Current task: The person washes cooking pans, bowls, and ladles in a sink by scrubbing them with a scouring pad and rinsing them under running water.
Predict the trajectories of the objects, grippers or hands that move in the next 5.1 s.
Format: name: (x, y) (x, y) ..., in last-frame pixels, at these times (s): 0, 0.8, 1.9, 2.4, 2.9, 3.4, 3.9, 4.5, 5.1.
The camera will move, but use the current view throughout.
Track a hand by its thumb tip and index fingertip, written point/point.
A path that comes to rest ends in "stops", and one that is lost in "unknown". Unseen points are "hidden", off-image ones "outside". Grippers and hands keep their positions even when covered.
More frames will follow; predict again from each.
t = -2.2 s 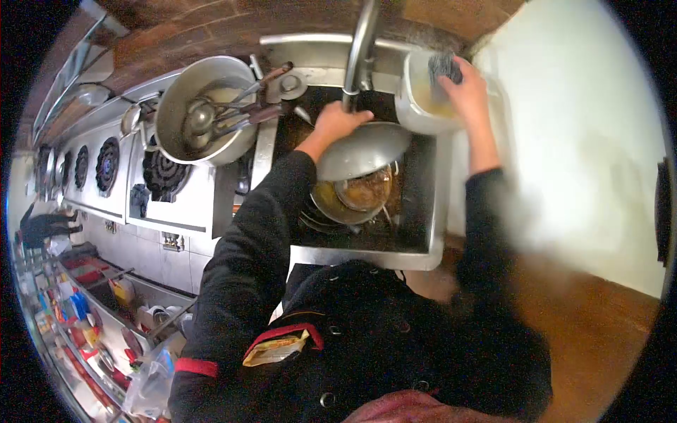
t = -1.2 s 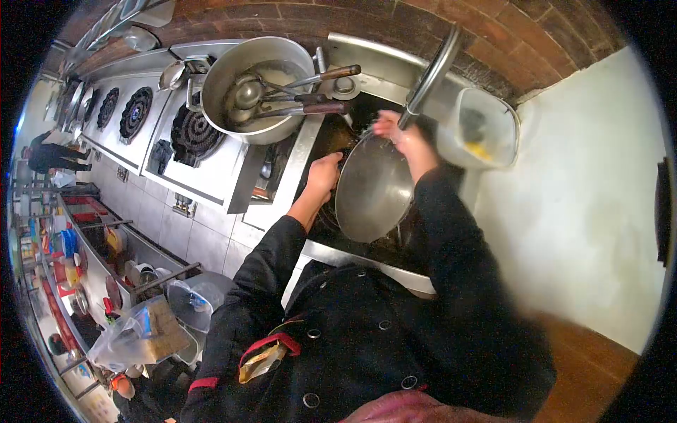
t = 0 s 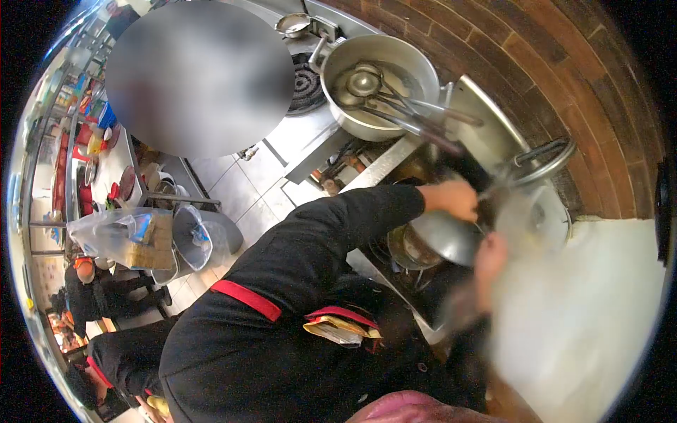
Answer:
large steel wok: (446, 235) (445, 214) (444, 207) (443, 239) (467, 258) (455, 237) (438, 275) (189, 210) (243, 149)
left hand: (471, 221)/(464, 209) (408, 183)/(400, 194) (410, 185)/(399, 192) (415, 223)/(399, 236) (461, 243)/(446, 235) (462, 208)/(448, 205) (417, 260)/(396, 251) (156, 242)/(157, 247) (226, 169)/(224, 171)
right hand: (486, 242)/(491, 243) (450, 234)/(442, 234) (455, 198)/(454, 197) (442, 201)/(438, 202) (453, 250)/(446, 244) (448, 259)/(447, 254) (420, 250)/(415, 247) (330, 219)/(348, 213) (323, 212)/(347, 217)

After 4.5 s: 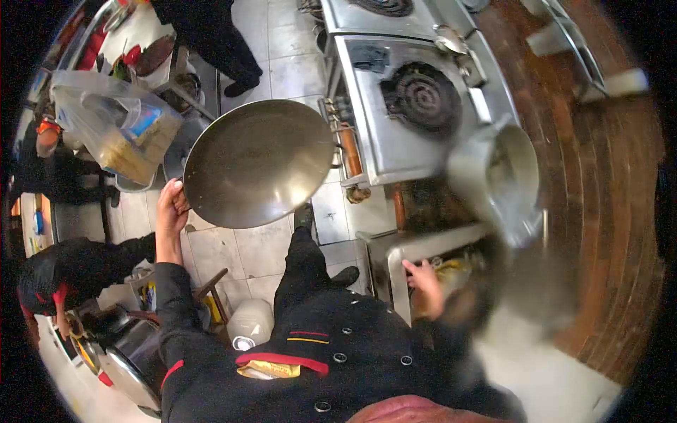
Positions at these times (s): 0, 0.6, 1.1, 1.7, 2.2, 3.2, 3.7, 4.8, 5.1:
large steel wok: (259, 164) (324, 112) hidden hidden hidden hidden hidden hidden hidden
long ladle with dark handle: (503, 219) (503, 219) (503, 219) (503, 219) (503, 219) (500, 212) (499, 224) (565, 373) (564, 403)
left hand: (181, 180)/(179, 187) (288, 118)/(286, 119) (334, 126)/(336, 130) (316, 168)/(315, 173) (276, 204)/(275, 205) (291, 251)/(289, 250) (283, 210)/(283, 210) (300, 210)/(298, 209) (311, 205)/(310, 204)
right hand: (407, 262)/(416, 260) (398, 248)/(411, 261) (395, 245)/(412, 258) (444, 260)/(451, 271) (539, 320)/(542, 327) (513, 253)/(513, 243) (513, 262)/(513, 261) (555, 422)/(557, 410) outside

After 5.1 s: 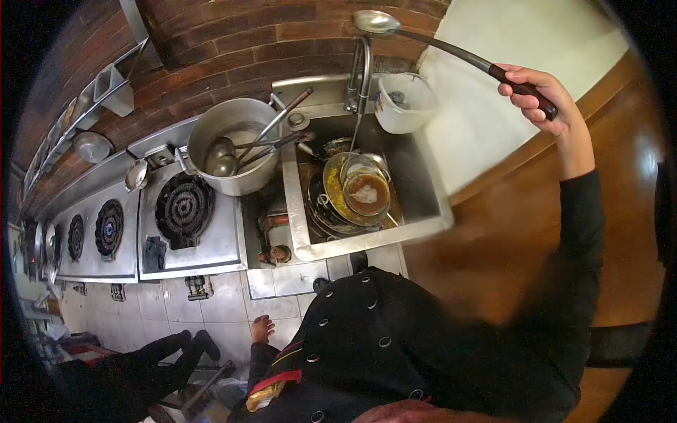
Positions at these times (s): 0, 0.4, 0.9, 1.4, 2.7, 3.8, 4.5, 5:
long ladle with dark handle: (460, 53) (455, 98) (427, 50) (248, 151) (441, 47) (263, 133) (265, 152) (377, 64)
left hand: (266, 316)/(267, 316) (267, 318)/(268, 317) (269, 324)/(270, 323) (274, 341)/(275, 340) (267, 317)/(270, 317) (274, 339)/(275, 338) (282, 353)/(284, 352) (267, 325)/(268, 325)
right hand: (512, 73)/(501, 71) (479, 123)/(476, 111) (468, 115)/(454, 75) (273, 163)/(259, 150) (496, 70)/(478, 62) (300, 156)/(281, 139) (284, 165)/(278, 158) (435, 85)/(414, 77)

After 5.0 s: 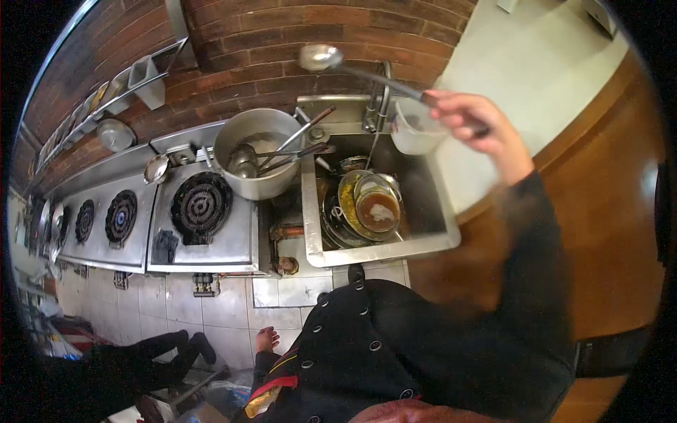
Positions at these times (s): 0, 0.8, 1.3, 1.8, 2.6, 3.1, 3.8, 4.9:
long ladle with dark handle: (397, 86) (473, 100) (292, 143) (286, 164) stops
left hand: (271, 328)/(272, 328) (273, 335)/(273, 335) (271, 325)/(272, 325) (298, 352)/(299, 353) (360, 177)/(360, 179) (379, 140)/(377, 146) (340, 238)/(338, 236) (342, 208)/(338, 208)
right hand: (444, 102)/(428, 96) (496, 158)/(491, 132) (346, 157)/(325, 147) (372, 169)/(369, 171) (383, 150)/(374, 149) (388, 116)/(384, 105) (357, 187)/(351, 180) (364, 142)/(360, 135)

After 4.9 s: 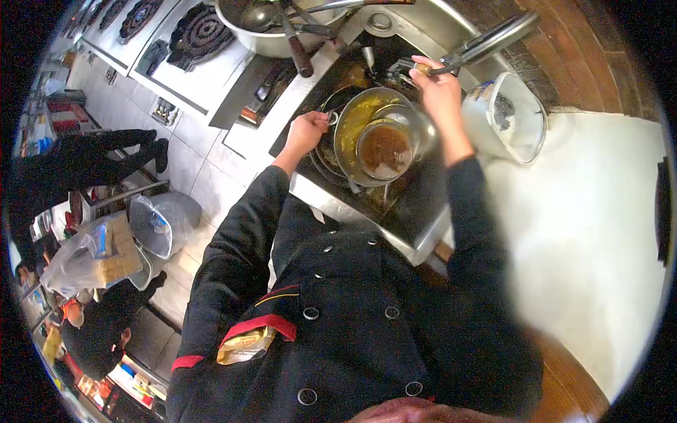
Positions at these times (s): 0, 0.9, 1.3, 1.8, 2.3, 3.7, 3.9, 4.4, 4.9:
steel wool scouring pad: (505, 112) (505, 112) (505, 112) (505, 112) (505, 112) (505, 112) (502, 107) (518, 101) (414, 114)
small frying pan with blackened underside: hidden hidden hidden hidden hidden (392, 144) (404, 151) (420, 121) (411, 120)
small metal cup: (368, 56) (367, 54) (387, 56) (410, 59) (409, 31) hidden hidden hidden hidden
left hand: (325, 124)/(324, 120) (375, 67)/(366, 68) (393, 65)/(382, 63) (416, 68)/(403, 59) (422, 34)/(406, 27) (364, 139)/(365, 136) (368, 155)/(367, 154) (371, 133)/(367, 134) (378, 145)/(376, 146)
right hand: (413, 73)/(416, 60) (413, 39)/(414, 27) (416, 43)/(416, 32) (429, 48)/(429, 36) (436, 50)/(438, 39) (471, 94)/(467, 78) (510, 100)/(513, 93) (522, 102)/(534, 102) (420, 112)/(431, 110)

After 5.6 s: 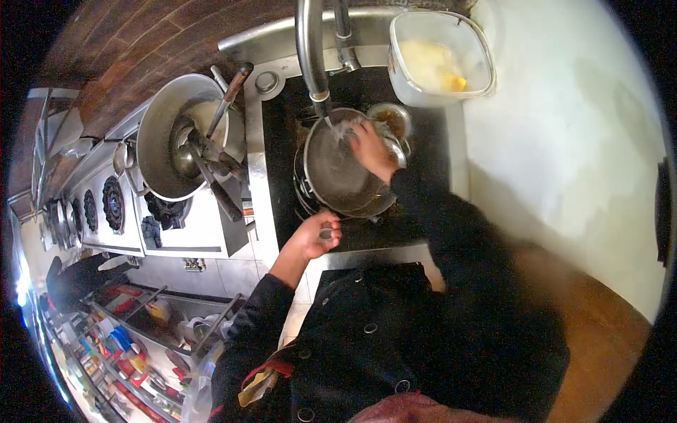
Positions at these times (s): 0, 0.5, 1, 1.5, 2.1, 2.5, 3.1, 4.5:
steel wool scouring pad: (351, 131) (337, 170) (339, 138) (353, 152) (352, 113) (365, 106) (430, 66) (436, 60)
small frying pan with blackened underside: (349, 161) (337, 143) (355, 155) (347, 157) (345, 160) (342, 163) (363, 131) (325, 140)
left hand: (336, 217)/(332, 221) (330, 200)/(326, 204) (343, 216)/(340, 220) (342, 203)/(333, 192) (327, 204)/(319, 195) (327, 202)/(319, 192) (342, 136)/(333, 123) (311, 171)/(301, 166)
right hand: (353, 149)/(349, 134) (339, 174)/(331, 161) (334, 143)/(335, 129) (361, 160)/(357, 143) (347, 112)/(350, 112) (361, 113)/(366, 110) (431, 57)/(434, 35) (367, 120)/(374, 120)

